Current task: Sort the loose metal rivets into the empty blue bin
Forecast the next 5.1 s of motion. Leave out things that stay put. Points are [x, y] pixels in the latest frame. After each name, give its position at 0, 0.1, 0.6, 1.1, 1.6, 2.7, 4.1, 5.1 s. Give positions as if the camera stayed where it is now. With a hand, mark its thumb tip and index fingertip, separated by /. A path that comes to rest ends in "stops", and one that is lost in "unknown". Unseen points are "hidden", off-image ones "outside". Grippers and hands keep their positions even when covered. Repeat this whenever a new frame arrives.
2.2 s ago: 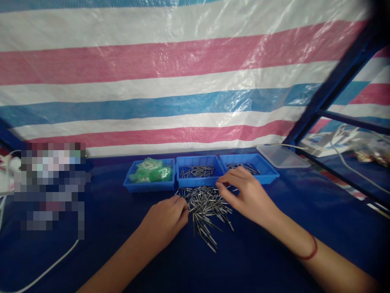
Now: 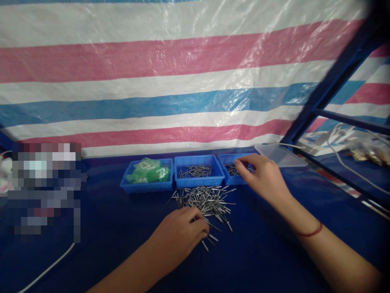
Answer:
metal rivet: hidden hidden [203, 212] [203, 198] [204, 198] hidden hidden hidden
left hand: [206, 232]/[207, 235] [205, 229]/[207, 231] [201, 213]/[204, 215] [201, 203]/[201, 204] [203, 205]/[204, 205] [205, 235]/[206, 227] [199, 203]/[202, 203] [197, 203]/[199, 202]
right hand: [237, 163]/[236, 165] [230, 169]/[228, 172] [211, 199]/[207, 201] [209, 198]/[205, 198] [209, 198]/[209, 200] [241, 159]/[241, 160] [211, 199]/[209, 200] [208, 204]/[207, 206]

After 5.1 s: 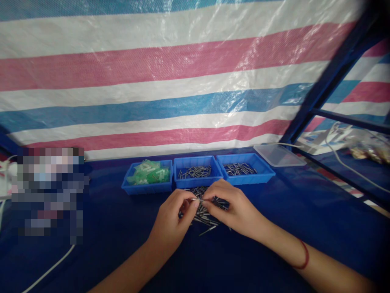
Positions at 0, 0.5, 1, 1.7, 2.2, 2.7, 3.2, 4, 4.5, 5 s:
metal rivet: [200, 199] [255, 151] hidden hidden hidden hidden hidden hidden hidden hidden
metal rivet: [208, 230] [208, 230] [201, 210] [200, 202] [200, 199] [214, 179] hidden hidden hidden hidden
left hand: [196, 203]/[197, 202] [213, 243]/[211, 233] [200, 211]/[203, 215] [197, 203]/[198, 201] [196, 203]/[199, 201] [199, 210]/[200, 205] [188, 216]/[190, 220] [187, 209]/[188, 209] [190, 204]/[192, 199] [191, 200]/[193, 203]
right hand: [206, 203]/[205, 206] [255, 158]/[257, 164] [226, 179]/[226, 183] [204, 208]/[202, 212] [205, 205]/[202, 208] [225, 178]/[224, 183] [235, 163]/[233, 166] [207, 201]/[208, 206] [208, 199]/[208, 204] [205, 204]/[202, 205]

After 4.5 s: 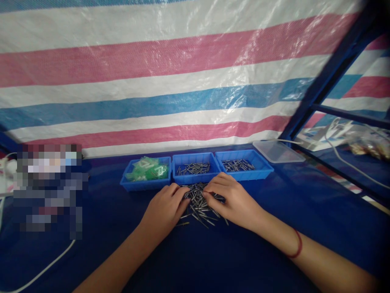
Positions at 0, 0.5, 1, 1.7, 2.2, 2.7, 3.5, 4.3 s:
metal rivet: hidden hidden [197, 196] [198, 194] [197, 186] [254, 147] hidden hidden
metal rivet: [182, 224] [182, 224] [182, 224] [182, 224] [182, 224] [182, 224] [197, 198] [195, 196]
left hand: [188, 200]/[190, 195] [189, 196]/[191, 199] [196, 198]/[196, 200] [196, 200]/[197, 203] [193, 202]/[193, 193] [179, 228]/[183, 228] [196, 202]/[195, 196] [193, 199]/[195, 197]
right hand: [206, 195]/[205, 200] [203, 200]/[200, 201] [199, 198]/[198, 200] [204, 194]/[200, 196] [210, 187]/[205, 190] [256, 152]/[258, 154] [200, 203]/[197, 207] [200, 201]/[199, 206]

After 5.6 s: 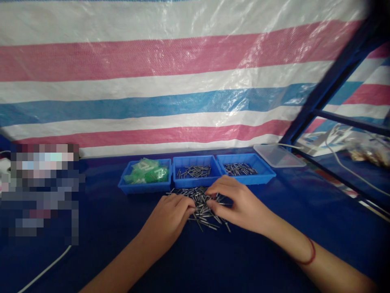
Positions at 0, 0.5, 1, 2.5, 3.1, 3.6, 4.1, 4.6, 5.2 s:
metal rivet: [194, 210] [200, 201] [202, 199] hidden hidden hidden hidden hidden hidden
metal rivet: hidden hidden hidden [189, 215] [199, 205] [202, 203] [200, 199] [214, 172] hidden
metal rivet: hidden hidden hidden [215, 250] [215, 250] [215, 250] [215, 250] [215, 250] [213, 226]
left hand: [193, 210]/[195, 213] [195, 206]/[198, 209] [195, 206]/[198, 208] [189, 212]/[189, 216] [196, 206]/[197, 211] [198, 211]/[198, 214] [194, 204]/[194, 205] [206, 228]/[205, 214] [205, 219]/[206, 221]
right hand: [211, 200]/[209, 200] [207, 202]/[203, 204] [208, 200]/[203, 201] [212, 198]/[208, 203] [205, 207]/[203, 207] [208, 204]/[206, 205] [209, 202]/[205, 202] [224, 178]/[219, 179] [224, 179]/[222, 182]

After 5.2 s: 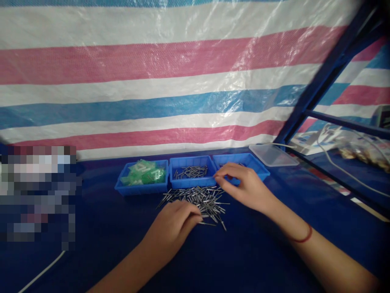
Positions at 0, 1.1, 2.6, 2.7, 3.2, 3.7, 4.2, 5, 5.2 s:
metal rivet: [206, 224] [193, 207] hidden hidden hidden hidden hidden hidden hidden
metal rivet: hidden hidden hidden hidden hidden [195, 199] [196, 201] [194, 200] [213, 169]
left hand: [200, 218]/[201, 221] [191, 203]/[191, 203] [183, 205]/[182, 199] [181, 205]/[179, 198] [178, 202]/[179, 205] [192, 203]/[193, 200] [195, 208]/[197, 209] [190, 204]/[191, 201] [181, 201]/[183, 196]
right hand: [219, 179]/[217, 182] [198, 211]/[194, 214] [233, 161]/[231, 157] [230, 163]/[229, 158] [205, 195]/[201, 194] [199, 203]/[195, 205] [201, 200]/[198, 201] [200, 201]/[195, 203] [220, 175]/[216, 179]

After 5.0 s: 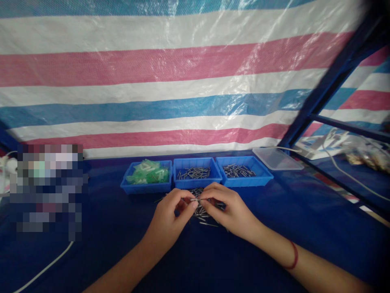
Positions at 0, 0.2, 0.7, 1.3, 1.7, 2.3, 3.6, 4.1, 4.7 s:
metal rivet: [198, 199] [217, 170] hidden hidden hidden hidden hidden hidden hidden
metal rivet: hidden hidden hidden hidden hidden [197, 201] [205, 181] hidden hidden
left hand: [194, 203]/[195, 201] [185, 200]/[187, 196] [172, 200]/[172, 197] [183, 203]/[185, 203] [183, 202]/[184, 205] [195, 203]/[195, 209] [193, 204]/[194, 196] [177, 201]/[180, 199] [189, 196]/[192, 196]
right hand: [204, 200]/[200, 202] [224, 177]/[220, 180] [218, 185]/[216, 186] [206, 202]/[208, 198] [206, 201]/[204, 198] [200, 204]/[199, 206] [216, 186]/[212, 189] [221, 179]/[218, 181] [201, 209]/[196, 205]

